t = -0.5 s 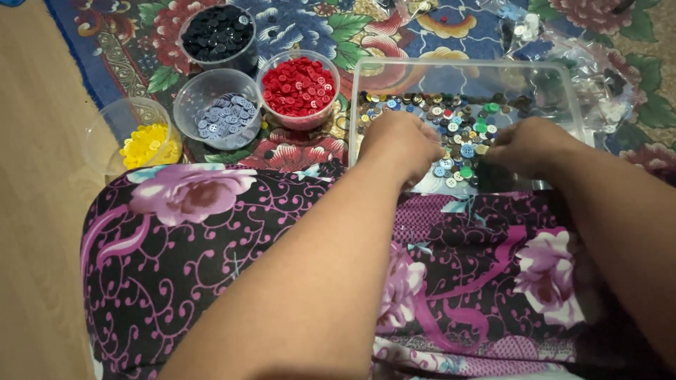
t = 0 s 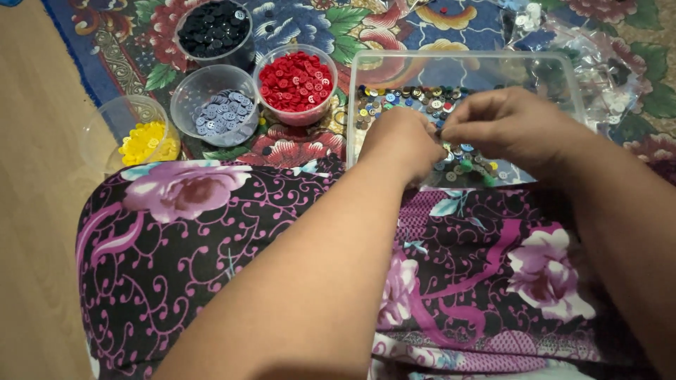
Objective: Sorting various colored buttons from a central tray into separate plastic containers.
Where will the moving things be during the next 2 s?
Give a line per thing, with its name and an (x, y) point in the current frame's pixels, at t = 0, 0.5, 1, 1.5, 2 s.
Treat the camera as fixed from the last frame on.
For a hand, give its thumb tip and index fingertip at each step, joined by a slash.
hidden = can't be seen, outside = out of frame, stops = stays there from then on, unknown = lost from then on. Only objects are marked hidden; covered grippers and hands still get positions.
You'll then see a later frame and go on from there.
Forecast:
left hand: (433, 156)/(431, 151) (424, 162)/(414, 158) (404, 143)/(402, 146) (417, 158)/(413, 158) (426, 161)/(419, 151)
right hand: (453, 138)/(449, 139) (445, 182)/(413, 167) (431, 162)/(427, 158) (429, 166)/(420, 154) (437, 158)/(431, 153)

